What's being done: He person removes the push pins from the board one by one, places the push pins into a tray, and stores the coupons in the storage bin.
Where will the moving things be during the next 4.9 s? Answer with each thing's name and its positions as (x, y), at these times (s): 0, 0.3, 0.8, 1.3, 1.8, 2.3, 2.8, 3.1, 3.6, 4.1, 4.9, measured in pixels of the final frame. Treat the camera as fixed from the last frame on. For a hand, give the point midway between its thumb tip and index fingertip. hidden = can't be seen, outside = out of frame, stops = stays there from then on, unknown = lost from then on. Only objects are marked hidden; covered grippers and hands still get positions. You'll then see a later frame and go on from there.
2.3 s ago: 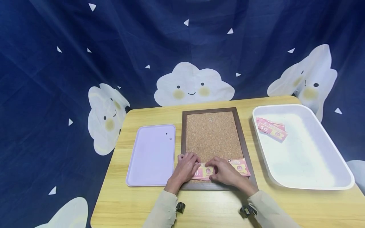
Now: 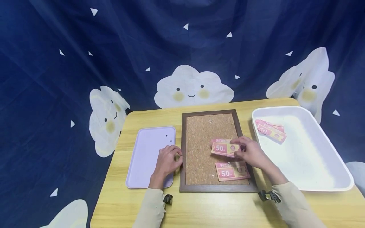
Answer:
pink 50 coupon: (225, 148) (232, 142) (241, 135) (248, 129) (255, 125) (264, 123) (266, 123) (268, 125) (269, 130) stops
small metal push pin: (183, 157) (177, 152) (172, 146) (170, 143) (168, 141) stops
left hand: (180, 157) (174, 153) (170, 147) (167, 143) (165, 141) stops
right hand: (233, 149) (240, 143) (249, 136) (258, 130) (267, 126) (276, 124) (279, 127) (279, 129) (280, 134) (278, 136) (276, 136)

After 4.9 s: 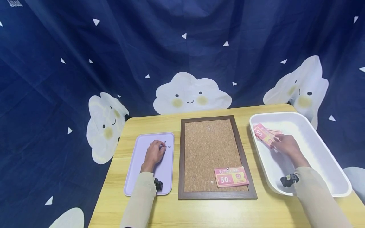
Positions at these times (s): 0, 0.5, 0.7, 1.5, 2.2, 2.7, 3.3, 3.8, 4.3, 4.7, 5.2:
left hand: (163, 147) (165, 144) (166, 143) (171, 142) (176, 143) (179, 144) (183, 147) (187, 150) (192, 154) (197, 157) (202, 160)
right hand: (274, 141) (270, 134) (269, 133) (265, 130) (259, 132) (255, 134) (251, 142) (246, 147) (240, 154) (236, 161) (235, 164)

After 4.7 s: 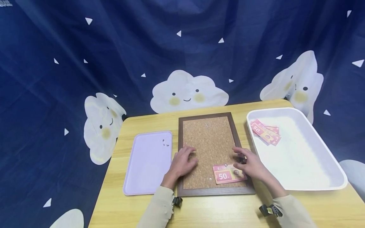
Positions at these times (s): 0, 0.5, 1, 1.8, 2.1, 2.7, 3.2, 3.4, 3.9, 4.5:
left hand: (196, 155) (200, 158) (205, 160) (215, 164) (220, 165) (225, 165) stops
right hand: (233, 157) (233, 161) (233, 163) (234, 169) stops

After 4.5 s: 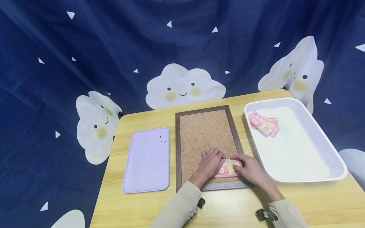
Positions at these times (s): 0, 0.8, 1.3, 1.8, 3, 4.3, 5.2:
pink 50 coupon: (228, 168) (228, 168) (228, 168) (227, 166) (227, 154) (238, 137) (252, 125)
small metal push pin: (224, 159) (224, 160) (224, 159) (223, 159) (211, 153) (194, 144) (178, 139)
left hand: (224, 158) (224, 159) (224, 159) (223, 160) (211, 153) (192, 145) (176, 139)
right hand: (232, 163) (232, 163) (232, 163) (232, 161) (233, 153) (247, 136) (261, 126)

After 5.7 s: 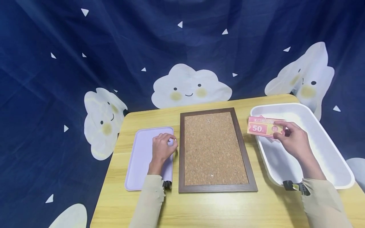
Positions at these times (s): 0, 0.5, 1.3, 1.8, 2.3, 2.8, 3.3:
pink 50 coupon: (266, 127) (269, 127) (276, 126) (277, 127) (276, 130) (274, 134) (273, 135)
small metal push pin: (176, 139) (171, 139) (165, 139) (164, 140) stops
left hand: (174, 140) (168, 139) (162, 139) (161, 140) (162, 141) stops
right hand: (276, 128) (280, 127) (288, 128) (289, 129) (287, 132) (285, 136) (285, 139)

